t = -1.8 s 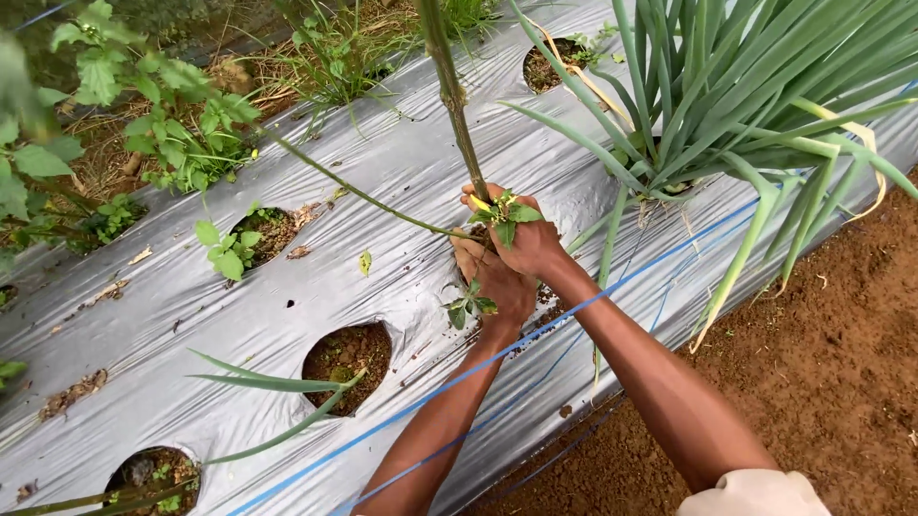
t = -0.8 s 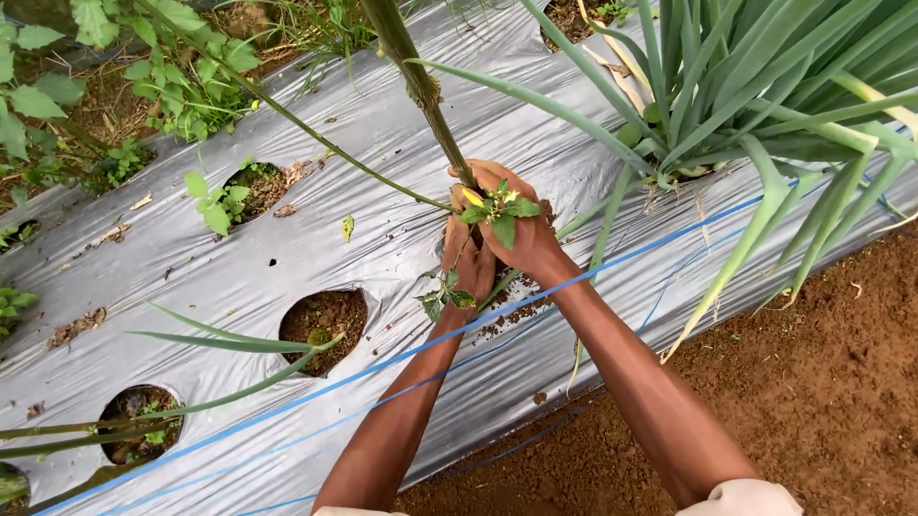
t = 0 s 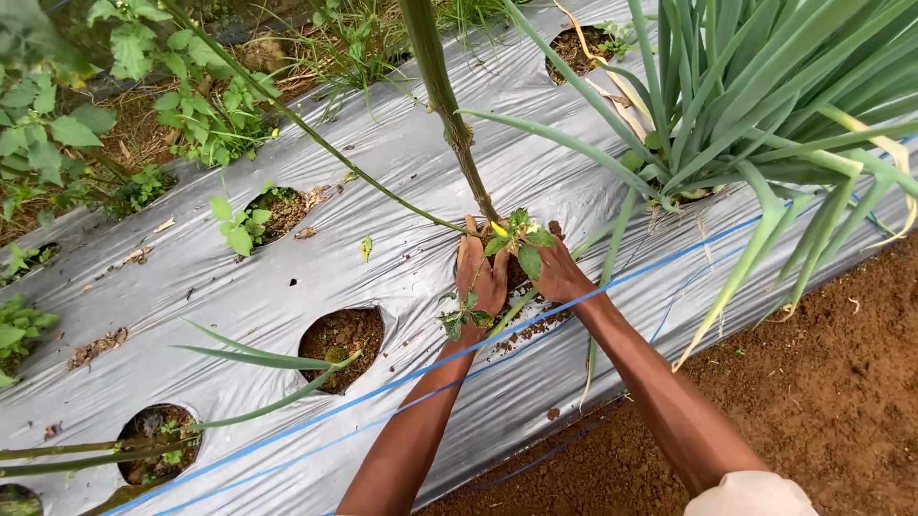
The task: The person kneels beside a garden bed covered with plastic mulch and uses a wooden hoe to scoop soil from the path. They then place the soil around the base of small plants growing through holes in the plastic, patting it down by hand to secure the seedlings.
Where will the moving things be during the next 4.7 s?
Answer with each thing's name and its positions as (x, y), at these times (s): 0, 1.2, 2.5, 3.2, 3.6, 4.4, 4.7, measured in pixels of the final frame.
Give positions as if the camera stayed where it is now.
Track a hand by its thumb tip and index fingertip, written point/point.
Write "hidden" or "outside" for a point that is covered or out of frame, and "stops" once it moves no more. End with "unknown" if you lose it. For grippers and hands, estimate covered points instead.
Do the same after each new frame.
left hand: (504, 244)/(472, 220) (514, 239)/(462, 212) (533, 246)/(487, 216) (523, 255)/(507, 209) (504, 254)/(482, 215) (478, 276)/(498, 285) (505, 284)/(502, 289)
right hand: (521, 270)/(516, 239) (523, 252)/(525, 254) (546, 279)/(561, 259) (568, 330)/(580, 306) (554, 316)/(559, 304) (525, 277)/(527, 264) (525, 269)/(519, 266)

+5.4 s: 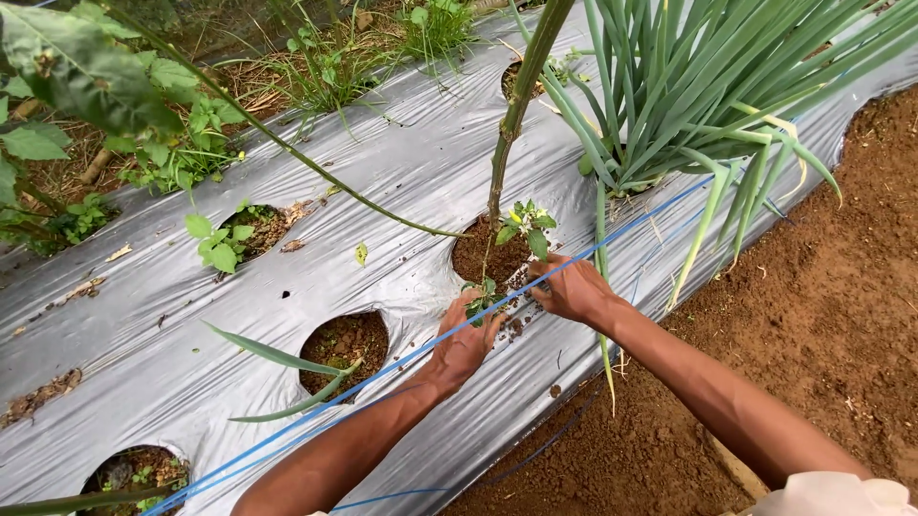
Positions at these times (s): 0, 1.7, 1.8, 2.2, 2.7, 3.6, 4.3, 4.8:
left hand: (501, 321)/(487, 303) (518, 305)/(523, 270) (482, 280)/(511, 273) (540, 332)/(527, 257) (537, 334)/(525, 257) (497, 270)/(487, 264) (500, 288)/(504, 263) (497, 266)/(501, 227)
right hand: (533, 291)/(530, 277) (531, 261)/(534, 254) (530, 260)/(532, 255) (532, 256)/(535, 253) (539, 255)/(543, 260) (527, 240)/(533, 218) (528, 251)/(533, 252) (522, 246)/(532, 251)

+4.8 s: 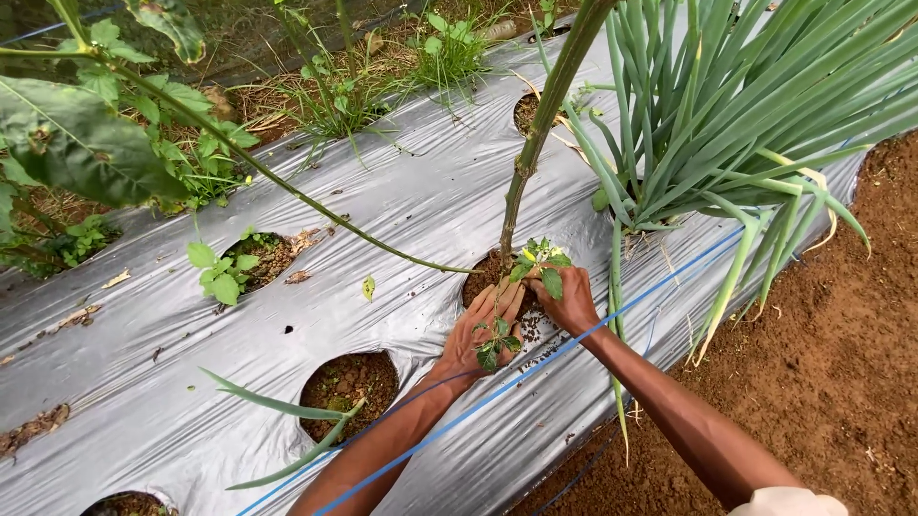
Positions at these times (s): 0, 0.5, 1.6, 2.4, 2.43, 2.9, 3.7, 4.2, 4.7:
left hand: (513, 317)/(517, 274) (528, 335)/(526, 289) (494, 313)/(506, 308) (528, 339)/(545, 312) (528, 339)/(546, 314) (557, 387)/(568, 370) (523, 348)/(517, 341) (520, 357)/(516, 327) (534, 351)/(515, 336)
right hand: (534, 286)/(544, 292) (551, 303)/(540, 263) (534, 301)/(527, 293) (557, 288)/(565, 290) (564, 288)/(571, 292) (582, 352)/(581, 334) (528, 306)/(519, 302) (516, 309)/(539, 295) (529, 308)/(537, 299)

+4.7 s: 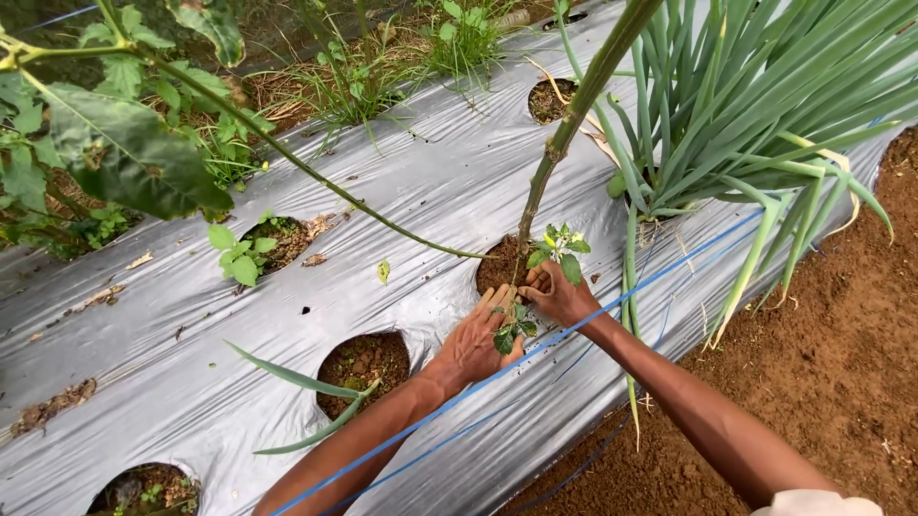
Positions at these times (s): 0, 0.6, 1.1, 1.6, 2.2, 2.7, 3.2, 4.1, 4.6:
left hand: (528, 336)/(511, 322) (536, 335)/(511, 313) (523, 351)/(508, 309) (511, 309)/(513, 294) (504, 312)/(513, 268) (515, 308)/(521, 271) (504, 308)/(517, 267) (521, 331)/(513, 278) (496, 335)/(491, 264)
right hand: (527, 297)/(536, 288) (549, 272)/(563, 265) (510, 278)/(541, 283) (494, 243)/(512, 228) (514, 280)/(509, 266) (510, 293)/(521, 265) (505, 292)/(515, 261) (517, 301)/(531, 265) (518, 289)/(525, 287)

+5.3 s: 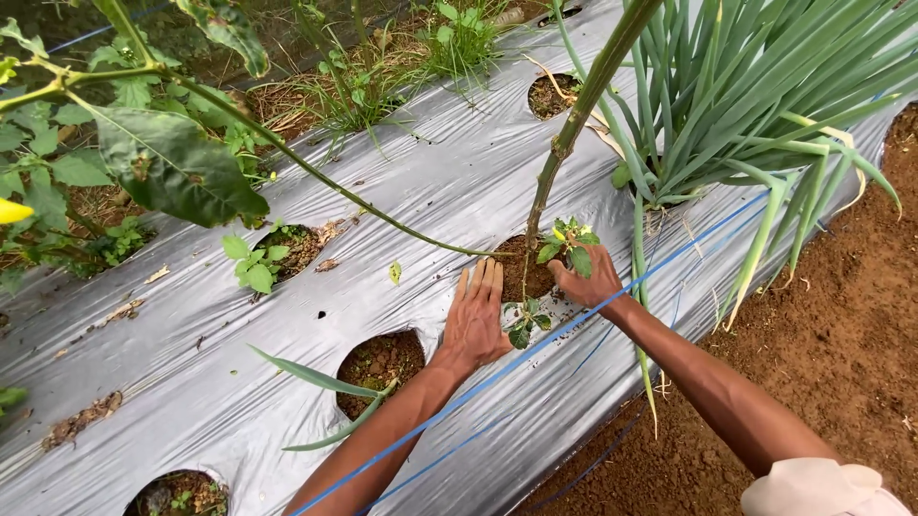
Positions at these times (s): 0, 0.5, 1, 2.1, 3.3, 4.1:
left hand: (522, 347)/(500, 267) (517, 341)/(504, 264) (511, 316)/(502, 266) (590, 508)/(604, 462) (561, 457)/(563, 460) outside
right hand: (542, 273)/(559, 276) (527, 293)/(542, 261) (530, 303)/(547, 259) outside (685, 505)/(713, 492) (631, 473)/(649, 469)

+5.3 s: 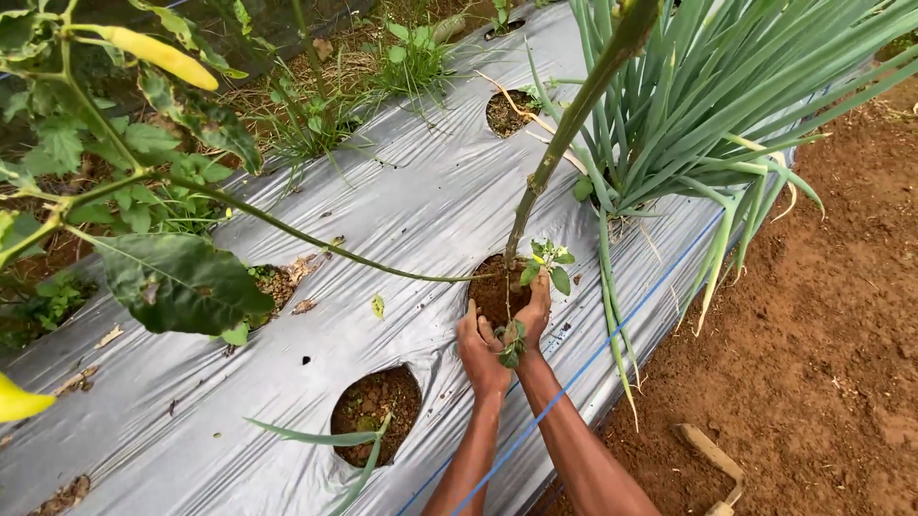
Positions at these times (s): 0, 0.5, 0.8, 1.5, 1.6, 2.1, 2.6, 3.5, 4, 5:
left hand: (478, 322)/(468, 302) (479, 316)/(468, 291) (475, 310)/(473, 286) (506, 358)/(492, 318) (530, 354)/(497, 312) (513, 314)/(488, 280) (518, 332)/(491, 284) (514, 326)/(493, 285) (511, 304)/(484, 283) (497, 308)/(486, 283)
right hand: (541, 288)/(546, 267) (509, 287)/(525, 259) (538, 314)/(540, 288) (510, 318)/(509, 303) (538, 318)/(537, 304) (534, 302)/(538, 281) (521, 283)/(519, 285) (493, 274)/(488, 251) (490, 275)/(488, 272) (487, 293)/(491, 271)

